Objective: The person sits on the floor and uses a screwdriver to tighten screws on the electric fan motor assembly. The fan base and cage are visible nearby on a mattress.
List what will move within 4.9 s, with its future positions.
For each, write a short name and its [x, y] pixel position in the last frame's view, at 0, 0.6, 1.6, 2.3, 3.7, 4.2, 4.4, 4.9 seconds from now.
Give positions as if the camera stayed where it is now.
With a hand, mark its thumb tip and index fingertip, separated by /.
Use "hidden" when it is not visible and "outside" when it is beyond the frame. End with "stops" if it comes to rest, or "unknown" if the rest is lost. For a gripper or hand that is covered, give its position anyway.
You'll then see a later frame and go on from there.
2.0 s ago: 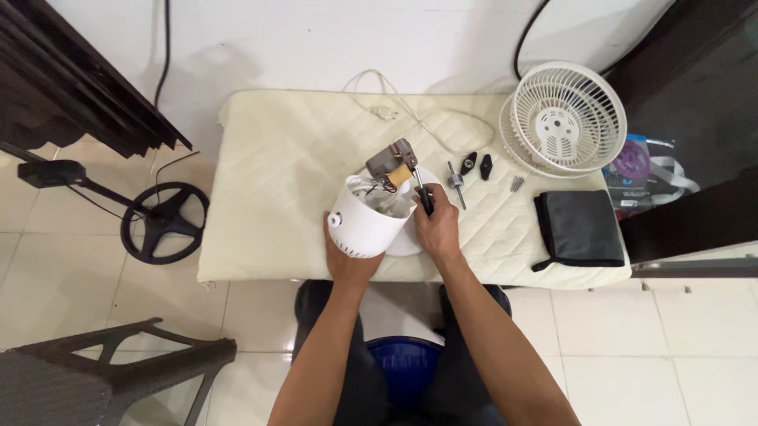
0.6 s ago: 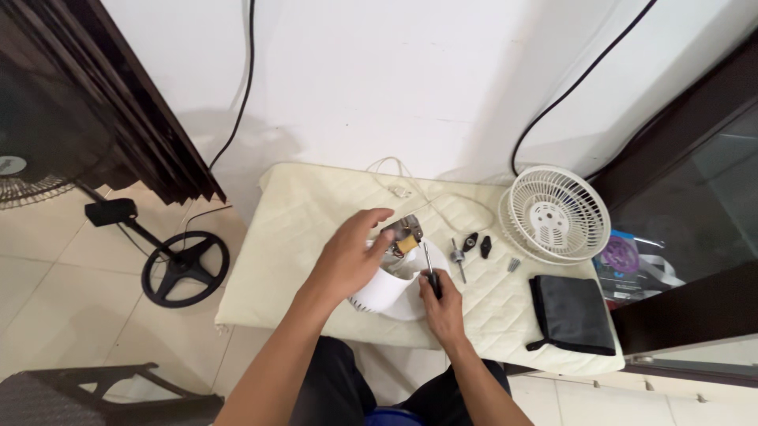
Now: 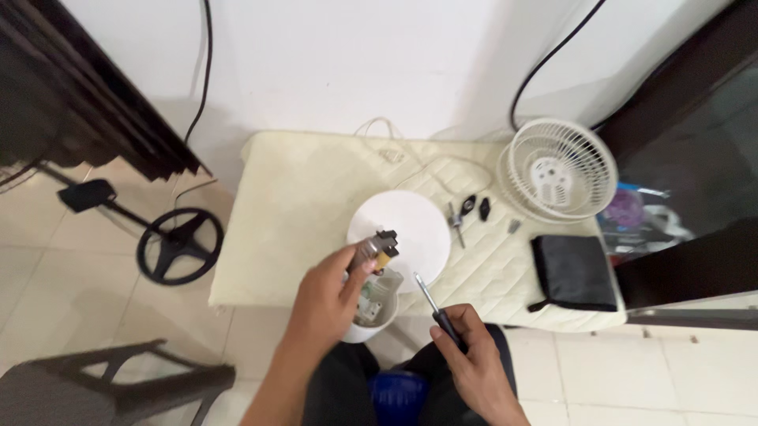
black-handled screwdriver: [437, 312] [422, 329] [415, 329] [419, 325] [423, 338] [425, 343] [428, 341] [424, 350]
white desk fan with exposed motor: [379, 258] [384, 264] [380, 263] [384, 261] [386, 270] [390, 273] stops
left hand: [373, 259]/[374, 250] [370, 296]/[360, 271] [372, 299]/[360, 272] [375, 296]/[365, 269] [385, 303]/[373, 274] [392, 311]/[377, 281] stops
right hand: [434, 330]/[439, 322] [427, 351]/[431, 325] [419, 347]/[423, 322] [423, 342]/[428, 317] [421, 352]/[437, 330] [429, 354]/[430, 339] [421, 353]/[437, 325] [429, 354]/[414, 332]

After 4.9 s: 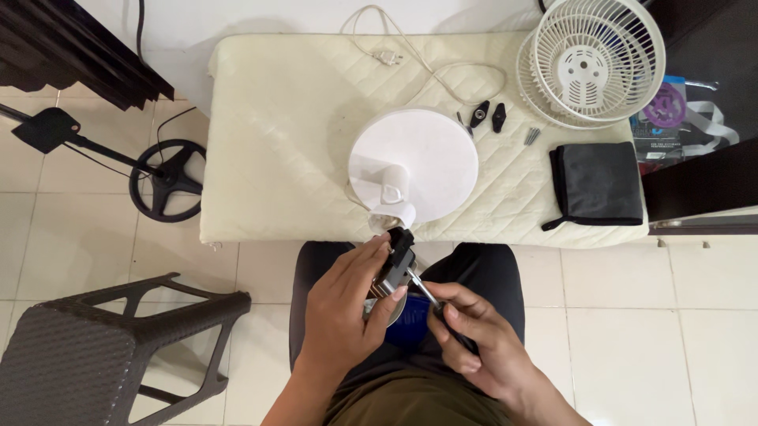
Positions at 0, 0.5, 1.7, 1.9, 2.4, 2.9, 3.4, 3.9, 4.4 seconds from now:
right hand: [442, 311]/[425, 287] [433, 315]/[434, 289] [442, 314]/[427, 284] [434, 315]/[436, 287] [447, 313]/[433, 287] [436, 323]/[437, 290] [442, 320]/[440, 293] [446, 320]/[430, 290] [436, 315]/[437, 293]

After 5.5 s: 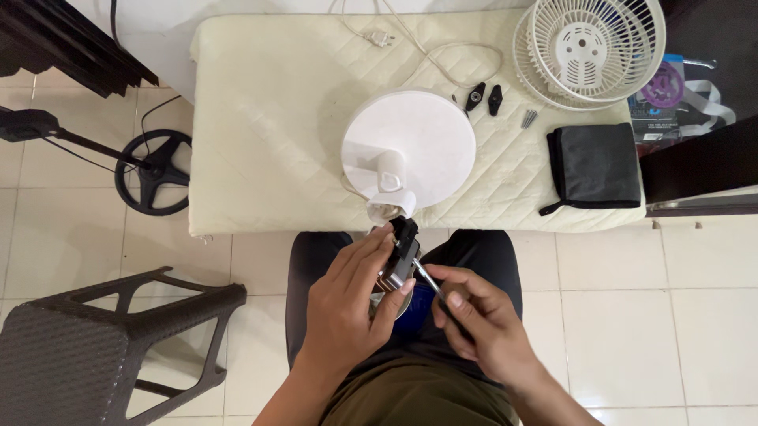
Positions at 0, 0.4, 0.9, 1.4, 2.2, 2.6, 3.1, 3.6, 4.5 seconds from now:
left hand: [410, 278]/[389, 239] [411, 282]/[390, 242] [415, 283]/[392, 243] [419, 283]/[397, 241] [411, 287]/[391, 259] stops
right hand: [451, 293]/[428, 268] [438, 313]/[434, 276] [444, 300]/[438, 267] [448, 310]/[433, 272] [444, 315]/[442, 287] [444, 313]/[443, 280] [442, 305]/[425, 276] [438, 317]/[427, 276] [456, 307]/[428, 275]

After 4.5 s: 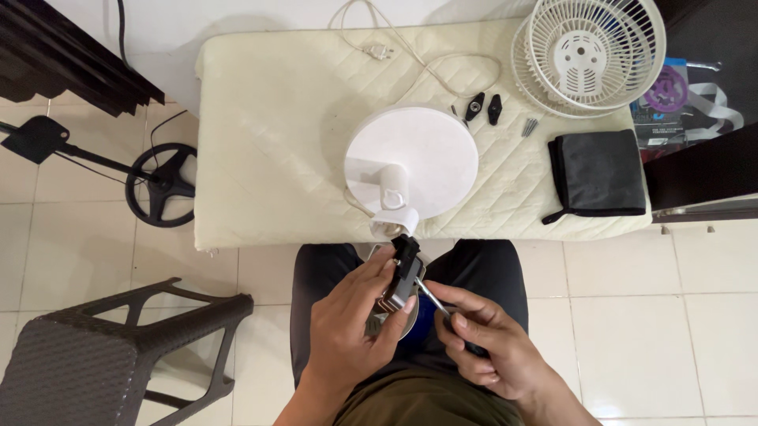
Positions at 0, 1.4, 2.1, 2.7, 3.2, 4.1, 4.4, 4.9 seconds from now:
right hand: [458, 318]/[430, 287] [444, 317]/[439, 292] [441, 311]/[441, 277] [437, 326]/[432, 291] [440, 321]/[438, 294] [445, 328]/[445, 286] [439, 315]/[435, 289] [441, 318]/[439, 276]

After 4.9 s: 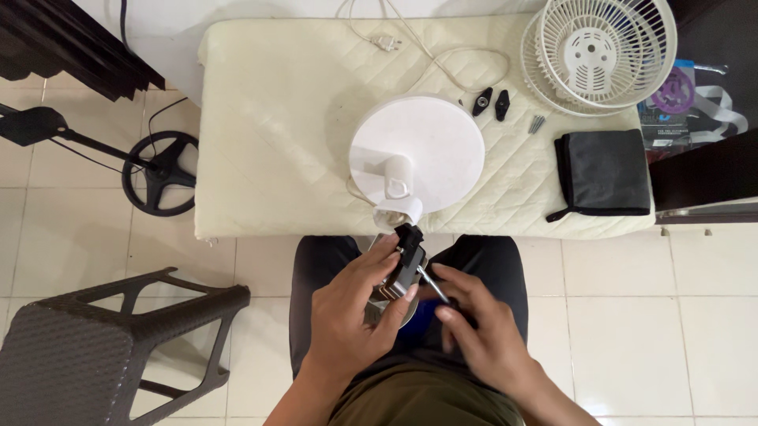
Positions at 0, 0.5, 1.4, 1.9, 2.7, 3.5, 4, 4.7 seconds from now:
left hand: [412, 287]/[393, 258] [411, 287]/[392, 261] [403, 281]/[387, 255] [402, 279]/[384, 251] [393, 281]/[378, 254] [394, 282]/[379, 257] stops
right hand: [442, 311]/[440, 269] [439, 310]/[434, 283] [446, 307]/[443, 281] [444, 303]/[438, 273] [447, 305]/[422, 280] [432, 306]/[426, 275] [431, 318]/[437, 278] [444, 306]/[425, 277]

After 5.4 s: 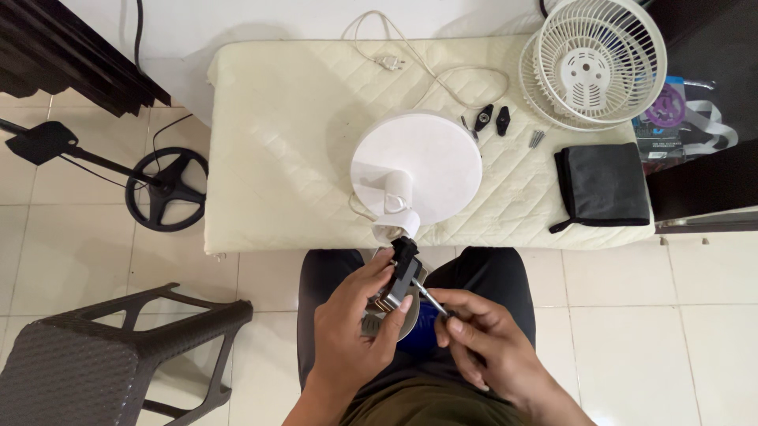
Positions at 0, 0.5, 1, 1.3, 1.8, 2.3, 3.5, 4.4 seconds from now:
right hand: [450, 319]/[427, 295] [441, 322]/[440, 291] [441, 322]/[438, 284] [441, 322]/[440, 295] [442, 333]/[441, 290] [449, 321]/[432, 296] [455, 309]/[438, 294] [463, 313]/[441, 305]

